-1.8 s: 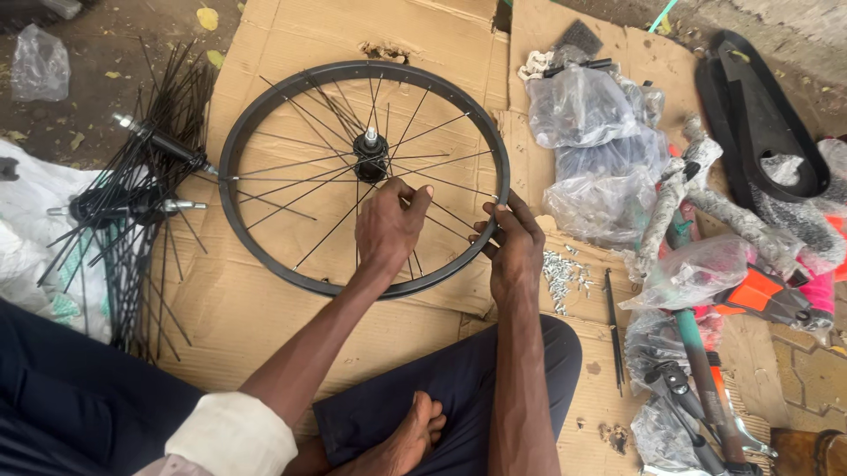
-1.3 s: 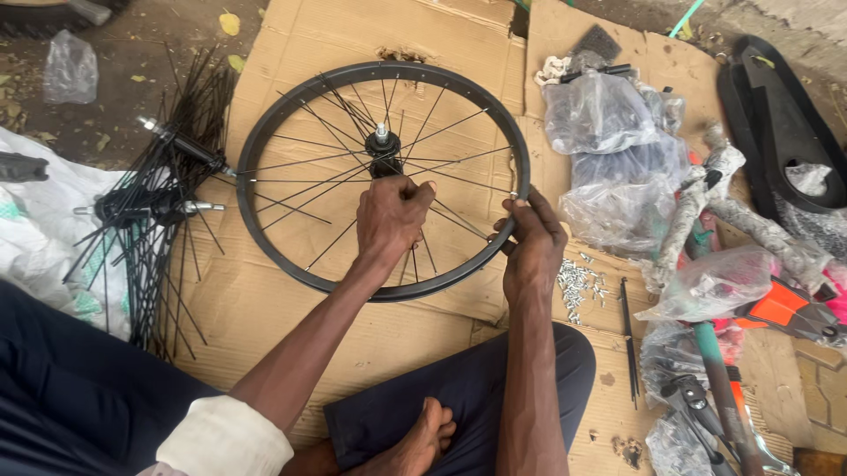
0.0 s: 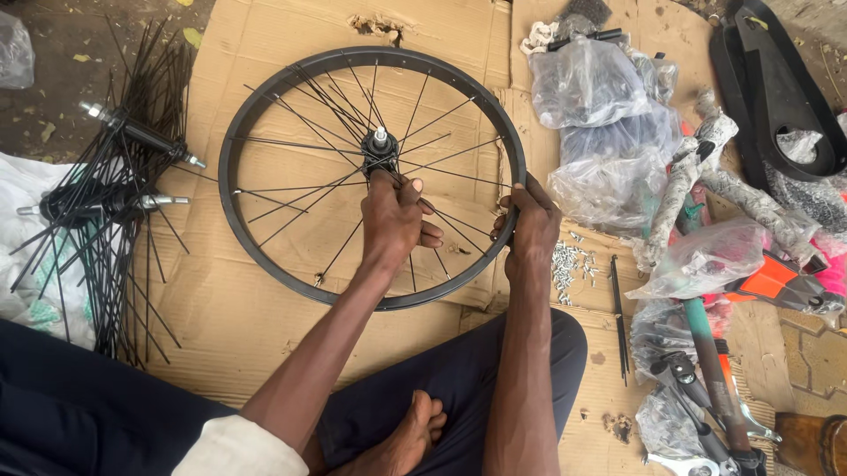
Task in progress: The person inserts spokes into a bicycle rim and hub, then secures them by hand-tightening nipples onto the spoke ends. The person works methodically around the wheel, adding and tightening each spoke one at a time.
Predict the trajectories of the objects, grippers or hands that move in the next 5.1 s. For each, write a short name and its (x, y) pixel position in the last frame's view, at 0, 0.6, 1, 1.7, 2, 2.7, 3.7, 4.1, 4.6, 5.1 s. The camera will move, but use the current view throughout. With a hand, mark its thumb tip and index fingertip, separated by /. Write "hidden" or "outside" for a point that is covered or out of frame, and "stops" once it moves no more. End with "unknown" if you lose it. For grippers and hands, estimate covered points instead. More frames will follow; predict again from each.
handful of small silver spoke nipples: hidden hidden hidden hidden hidden hidden (555, 262) (556, 281) (598, 233) (500, 246)
left hand: (415, 180)/(409, 192) (405, 162)/(404, 172) (398, 174)/(397, 175) (452, 228)/(437, 228) (449, 216)/(438, 223) (437, 225)/(425, 229) (444, 205)/(441, 217) (448, 203)/(445, 212) (462, 208)/(449, 211) (462, 198)/(447, 204)
right hand: (517, 189)/(515, 173) (512, 188)/(508, 178) (510, 188)/(508, 176) (513, 189)/(509, 177) (514, 187)/(510, 179) (509, 188)/(502, 179) (530, 278)/(561, 255) (549, 270)/(553, 268) (604, 242)/(611, 228) (504, 251)/(504, 242)

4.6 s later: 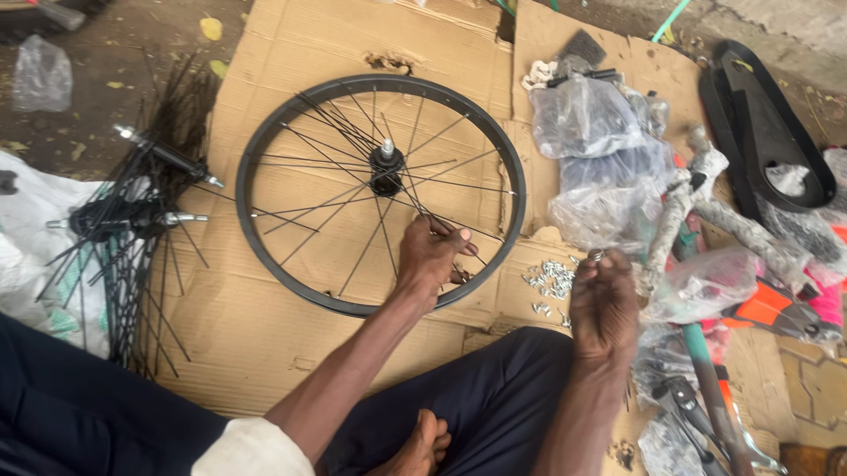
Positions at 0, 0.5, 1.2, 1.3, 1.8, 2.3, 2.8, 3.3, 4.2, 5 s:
handful of small silver spoke nipples: (597, 257) (503, 268) (511, 282) (510, 280) (508, 283) (511, 279) hidden hidden hidden hidden
left hand: (467, 231)/(454, 233) (468, 221)/(453, 227) (460, 222)/(448, 230) stops
right hand: (603, 266)/(609, 252) (507, 273)/(507, 264) (485, 274)/(494, 273) (485, 274)/(494, 273) (484, 273)/(492, 271) (484, 268)/(500, 262) (482, 265)/(486, 264) (479, 264)/(480, 262) (479, 265)/(487, 256) (496, 255)/(500, 256)

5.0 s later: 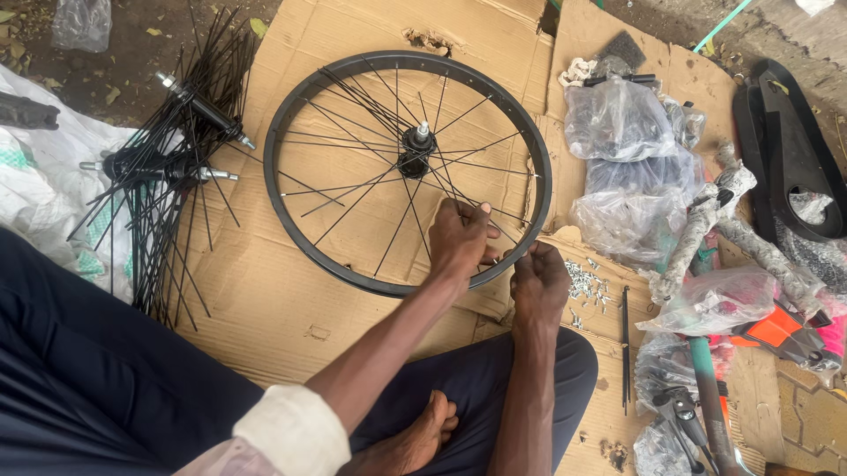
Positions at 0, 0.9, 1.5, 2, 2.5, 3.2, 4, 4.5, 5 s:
left hand: (486, 207)/(479, 219) (437, 294)/(418, 289) (431, 291)/(412, 289) (434, 293)/(413, 288) (431, 298)/(417, 281) (387, 289)/(372, 271) (391, 294)/(375, 259) (318, 244)/(330, 236) (324, 250)/(337, 240)
right hand: (520, 248)/(523, 249) (516, 247)/(518, 245) (511, 246)/(516, 242) (509, 246)/(515, 241) (508, 247)/(512, 242) (527, 247)/(535, 233) stops

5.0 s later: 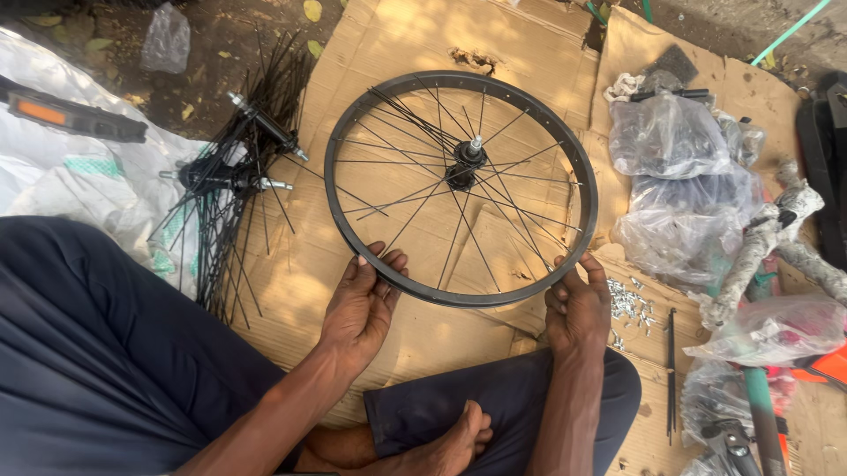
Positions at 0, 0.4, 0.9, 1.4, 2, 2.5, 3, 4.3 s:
left hand: (368, 257)/(380, 249) (372, 257)/(382, 250) (363, 258)/(369, 256) (529, 326)/(533, 263) (557, 258)/(552, 251) (553, 256)/(552, 254) (549, 252)/(550, 248) (543, 265)/(537, 251)
right hand: (562, 267)/(576, 251) (563, 267)/(575, 253) (557, 266)/(569, 258) (566, 264)/(574, 254) (591, 284)/(587, 267) (593, 273)/(581, 271) (559, 279)/(569, 268) (540, 278)/(545, 276)

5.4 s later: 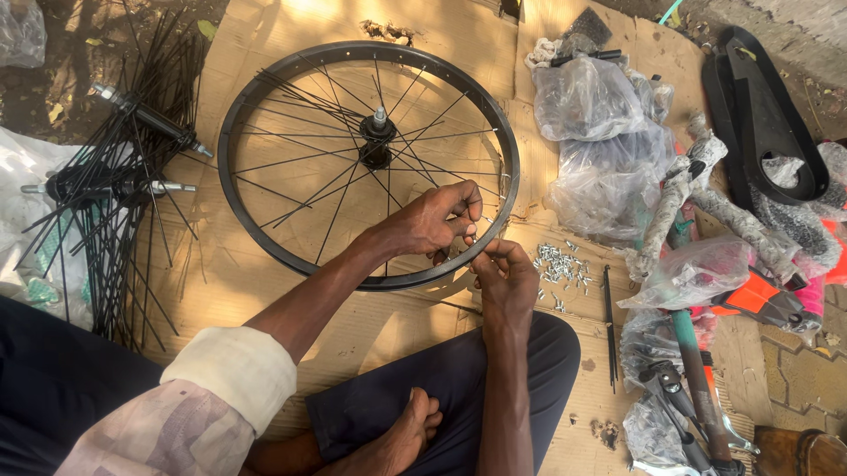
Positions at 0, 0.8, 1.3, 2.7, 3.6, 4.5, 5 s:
left hand: (473, 228)/(470, 218) (471, 232)/(472, 219) (478, 231)/(482, 213) (438, 190)/(439, 156) (397, 181)/(372, 170) (378, 164)/(393, 177) (384, 168)/(385, 164)
right hand: (476, 251)/(479, 245) (478, 249)/(475, 248) (476, 248)/(479, 246) (485, 251)/(481, 244) (479, 235)/(502, 213) (501, 212)/(502, 195) (503, 199)/(495, 193)

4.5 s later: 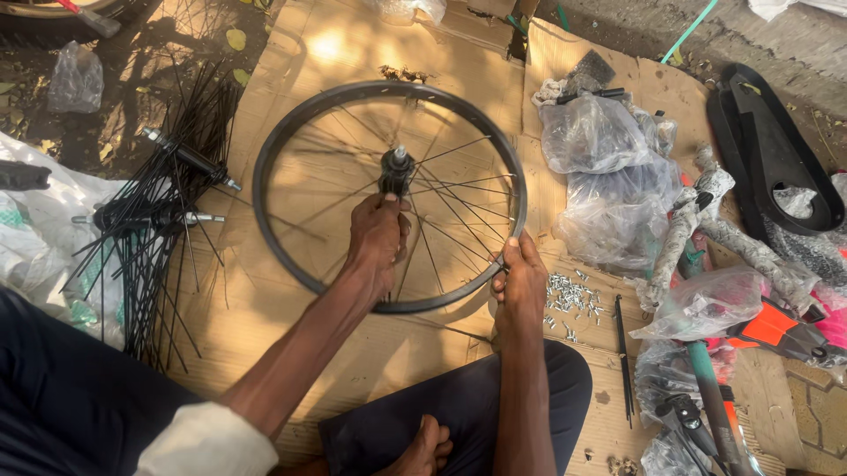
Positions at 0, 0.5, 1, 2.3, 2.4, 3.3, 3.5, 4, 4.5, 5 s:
black spoked bicycle wheel: (389, 196) (378, 200) (375, 199) stops
handful of small silver spoke nipples: hidden hidden hidden (513, 272) (513, 268) (496, 290) stops
left hand: (392, 196)/(406, 208) (397, 201)/(398, 197) (452, 230)/(430, 229) (483, 262)/(472, 266) (475, 266)/(467, 270) (474, 268)/(465, 273) (472, 264)/(465, 271) (470, 264)/(464, 272) (469, 264)/(464, 274) (466, 271)/(462, 275)
right hand: (509, 242)/(510, 226) (511, 229)/(504, 223) (513, 231)/(504, 222) (521, 251)/(509, 242) (520, 270)/(513, 258) (478, 285)/(485, 277) (474, 288)/(482, 283) (479, 282)/(488, 277) (471, 284)/(482, 279) (474, 281)/(478, 277)

